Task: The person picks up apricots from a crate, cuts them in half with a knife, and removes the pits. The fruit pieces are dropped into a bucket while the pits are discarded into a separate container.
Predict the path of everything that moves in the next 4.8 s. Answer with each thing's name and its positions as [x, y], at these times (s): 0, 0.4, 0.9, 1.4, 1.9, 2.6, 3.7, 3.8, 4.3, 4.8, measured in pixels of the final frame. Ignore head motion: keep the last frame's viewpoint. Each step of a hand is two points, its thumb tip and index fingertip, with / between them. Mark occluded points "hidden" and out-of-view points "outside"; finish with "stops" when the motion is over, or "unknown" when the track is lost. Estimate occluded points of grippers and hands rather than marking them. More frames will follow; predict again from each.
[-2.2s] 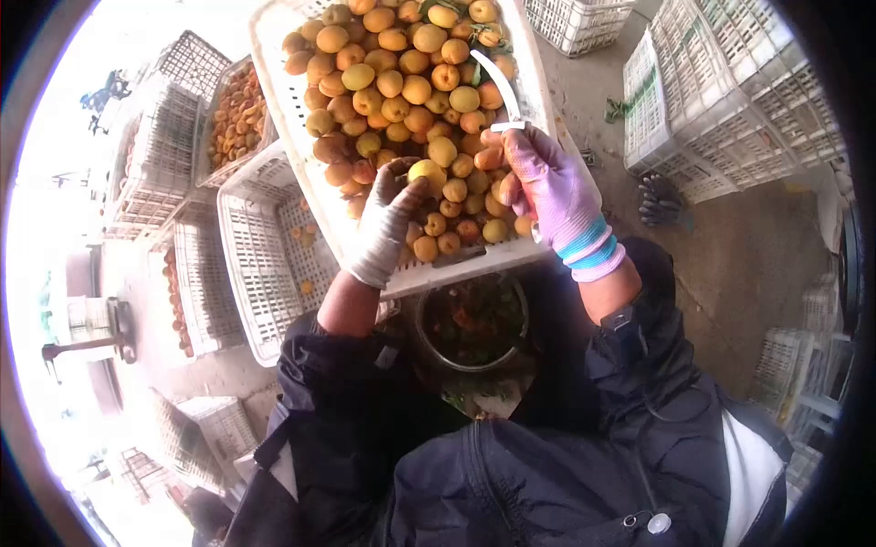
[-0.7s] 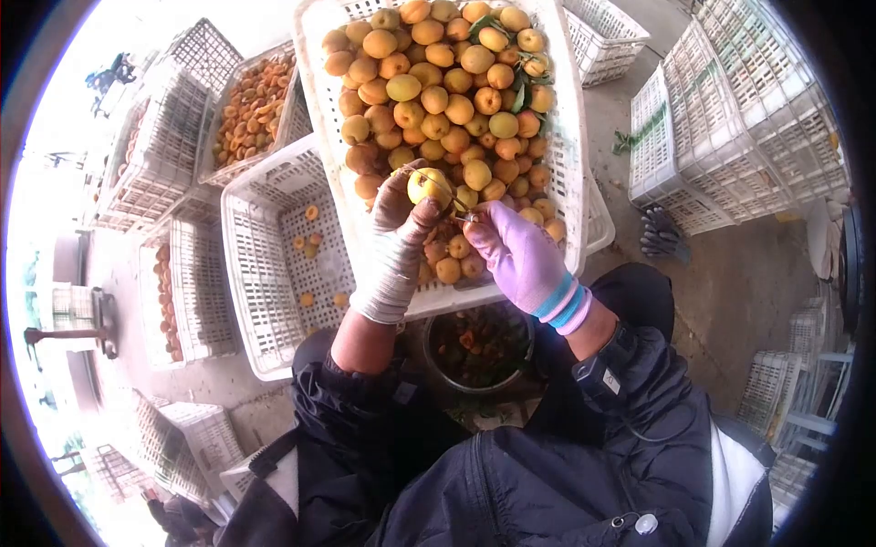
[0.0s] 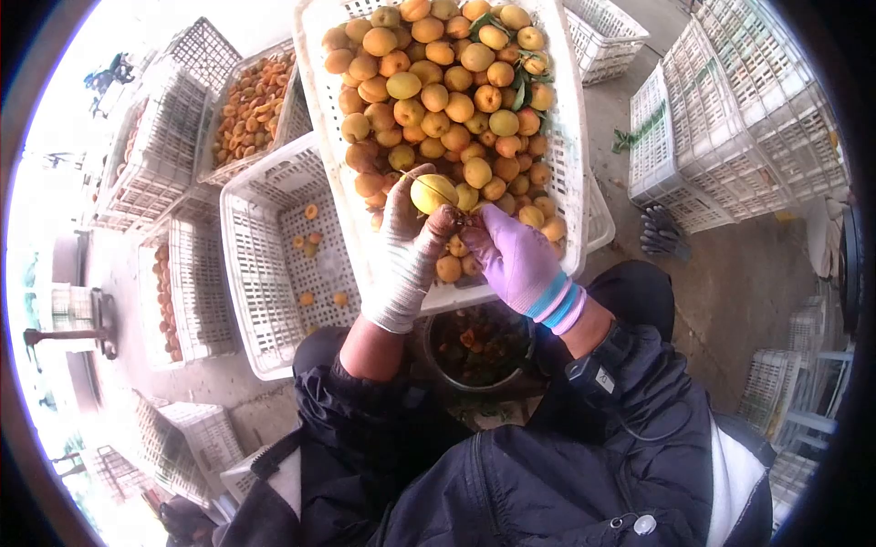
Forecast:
curved knife with red handle: [463, 219] [461, 228] [454, 239] [483, 191] [435, 249] [480, 189] [519, 143] [524, 144] [490, 165] [477, 171]
yellow-green apricot: [433, 194] [428, 204] [397, 200] [461, 216] hidden hidden [487, 172] [494, 172] [466, 204] [426, 230]
left hand: [453, 200]/[437, 164] [424, 193]/[424, 170] [360, 190]/[438, 184] [476, 214]/[465, 176] [407, 206]/[443, 207] [454, 203]/[465, 207] [478, 239]/[458, 230] [466, 228]/[448, 216] [473, 218]/[465, 196] [401, 182]/[448, 192]
right hand: [467, 225]/[481, 220] [458, 232]/[473, 226] [471, 251]/[476, 233] [474, 206]/[475, 183] [435, 250]/[445, 217] [469, 215]/[462, 182] [513, 143]/[483, 146] [519, 148]/[485, 158] [479, 171]/[466, 183] [460, 191]/[466, 173]

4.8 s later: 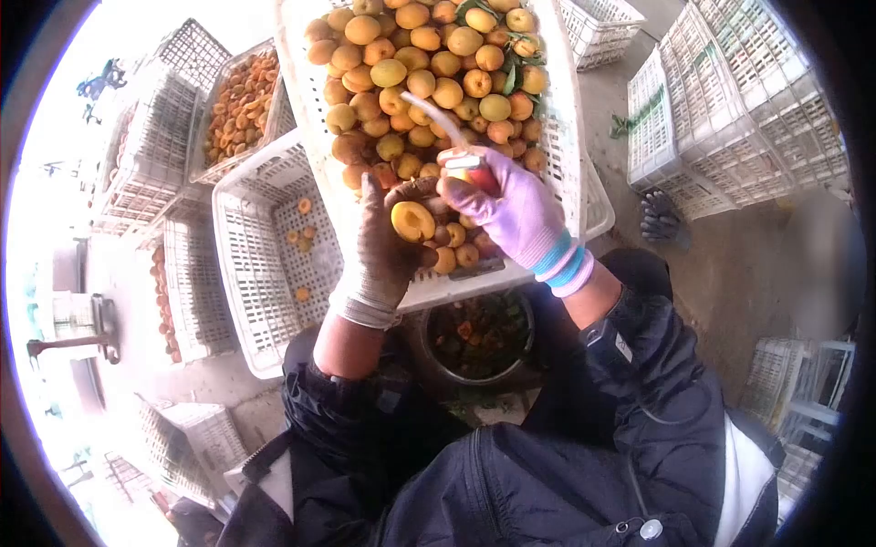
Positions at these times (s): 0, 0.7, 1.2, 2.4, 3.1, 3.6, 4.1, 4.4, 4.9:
curved knife with red handle: [464, 157] [507, 136] [507, 152] [439, 208] [436, 213] [424, 223] [471, 169] [450, 179] [478, 163]
orange apricot: hidden hidden [377, 214] [403, 186] [396, 190] [372, 193] [402, 200] [432, 196] [440, 208]
left hand: [385, 172]/[436, 181] [388, 234]/[375, 200] [436, 230]/[405, 200] [403, 186]/[398, 152] [365, 172]/[382, 149] [330, 185]/[409, 172] [361, 181]/[425, 185] [417, 183]/[423, 163] [394, 175]/[448, 183]
right hand: [446, 179]/[453, 160] [508, 143]/[483, 155] [513, 154]/[485, 167] [435, 215]/[446, 209] [434, 221]/[447, 207] [434, 236]/[443, 217] [445, 196]/[452, 166] [433, 205]/[442, 172] [460, 184]/[446, 165]

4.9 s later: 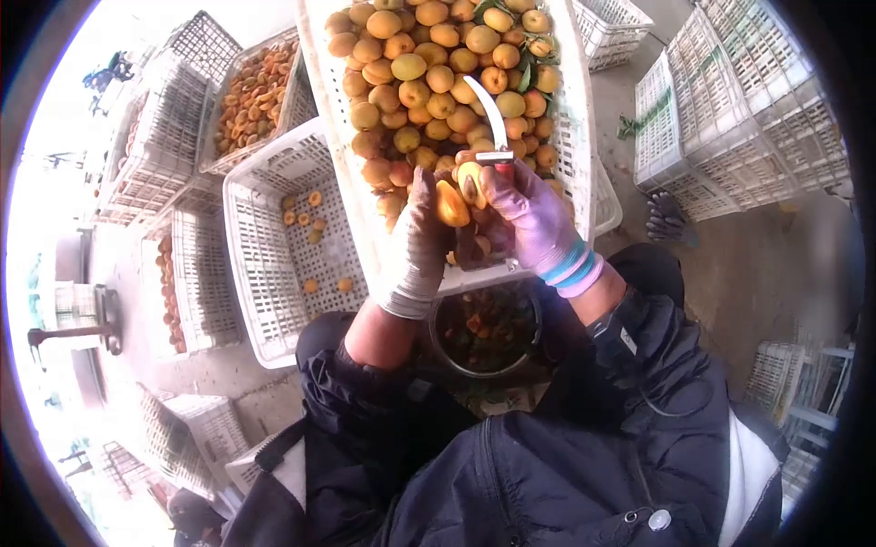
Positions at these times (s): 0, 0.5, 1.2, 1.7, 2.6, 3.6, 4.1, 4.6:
curved knife with red handle: [500, 153] [501, 156] [514, 145] [581, 113] [517, 158] [463, 202] [461, 202] [460, 195]
orange apricot: [461, 196] [459, 204] [477, 200] [290, 217] hidden hidden hidden hidden
yellow apricot: hidden hidden hidden hidden [453, 180] [426, 185] [425, 179] [421, 177]
left hand: [417, 163]/[467, 173] [424, 178]/[451, 174] [484, 197]/[470, 202] [324, 184]/[285, 164] [473, 184]/[454, 157] [450, 194]/[424, 152] [430, 175]/[424, 142] [433, 173]/[421, 147]
right hand: [483, 172]/[468, 155] [490, 177]/[470, 173] [490, 173]/[490, 144] [571, 121]/[539, 127] [516, 170]/[510, 180] [463, 208]/[478, 206] stops

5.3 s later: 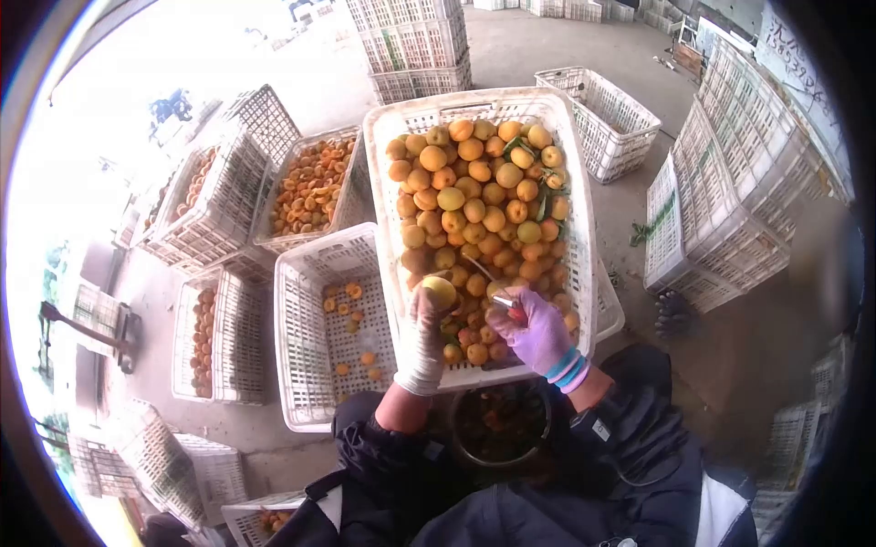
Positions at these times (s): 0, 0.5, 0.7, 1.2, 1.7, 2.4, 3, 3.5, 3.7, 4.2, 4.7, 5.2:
curved knife with red handle: [502, 297] [485, 311] [472, 331] [512, 274] [510, 288] [502, 285] [544, 262] [557, 268] [539, 280] [488, 292] [477, 312] [472, 315]
yellow apricot: [437, 293] [454, 299] [462, 302] [481, 309] [488, 318] [478, 319] hidden hidden hidden hidden hidden hidden
orange apricot: hidden hidden hidden hidden hidden hidden hidden hidden [465, 296] [446, 292] stops
left hand: [418, 284]/[443, 269] [473, 297]/[479, 281] [466, 306]/[484, 301] [457, 284]/[484, 284] [473, 294]/[497, 303] [481, 307]/[481, 289] [441, 328]/[438, 305] [450, 310]/[454, 282] [481, 296]/[461, 276] [445, 286]/[447, 266] [465, 295]/[448, 264] [423, 283]/[447, 265]
right hand: [489, 313]/[501, 289] [479, 318]/[488, 298] [469, 334]/[476, 310] [507, 288]/[487, 279] [494, 311]/[486, 290] [484, 311]/[494, 283] [533, 269]/[522, 275] [550, 273]/[536, 282] [533, 286]/[521, 294] [489, 296]/[483, 304] [478, 317]/[487, 315] [469, 326]/[481, 315]

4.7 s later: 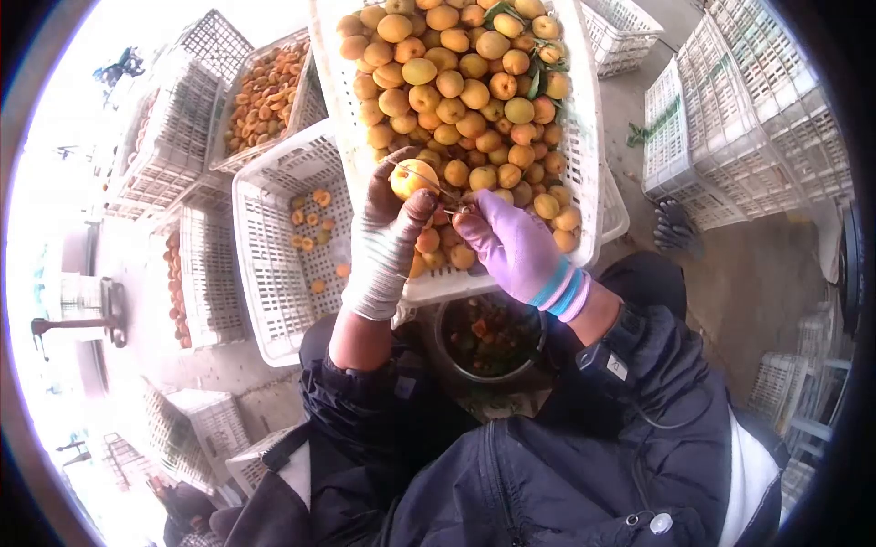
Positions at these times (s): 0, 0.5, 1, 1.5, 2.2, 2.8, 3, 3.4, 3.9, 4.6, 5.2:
curved knife with red handle: [458, 205] [452, 210] [455, 206] [489, 192] [498, 164] [521, 145] [526, 144] [474, 183] [469, 195] [505, 175] [500, 155]
orange apricot: [413, 181] [409, 183] [414, 181] [382, 173] [446, 203] [465, 189] [461, 187] [438, 223] [414, 231] hidden hidden
left hand: [440, 183]/[416, 145] [382, 172]/[417, 148] [421, 180]/[422, 154] [339, 172]/[394, 155] [399, 172]/[452, 168] [452, 198]/[437, 174] [412, 171]/[431, 162] [402, 174]/[452, 172] [384, 180]/[415, 185] [428, 218]/[416, 180] [455, 183]/[446, 158]
right hand: [460, 212]/[473, 209] [450, 225]/[464, 210] [458, 228]/[469, 207] [473, 212]/[490, 195] [484, 183]/[464, 162] [511, 154]/[489, 154] [506, 159]/[490, 152] [450, 209]/[462, 168] [464, 212]/[476, 201] [500, 190]/[505, 187] [503, 163]/[485, 177]

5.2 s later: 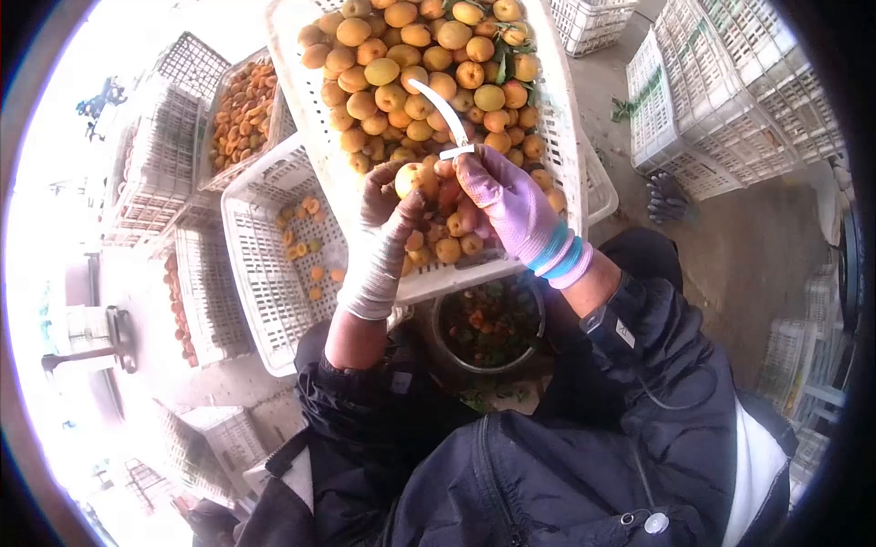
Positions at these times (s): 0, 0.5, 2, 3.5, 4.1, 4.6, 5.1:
curved knife with red handle: [461, 148] [430, 194] [428, 203] [459, 147] [494, 126] [493, 123] [441, 164]
pale orange apricot: [416, 182] [384, 174] [389, 185] [425, 196] [430, 177] [428, 181] [391, 208]
left hand: [420, 181]/[413, 156] [396, 177]/[379, 150] [379, 182]/[401, 163] [385, 171]/[432, 174] [426, 181]/[404, 162] [420, 182]/[397, 167] [391, 184]/[392, 169]
right hand: [464, 155]/[450, 172] [431, 201]/[445, 197] [432, 213]/[444, 198] [445, 160]/[429, 155] [467, 142]/[463, 136] [466, 140]/[464, 133] [426, 194]/[440, 158]

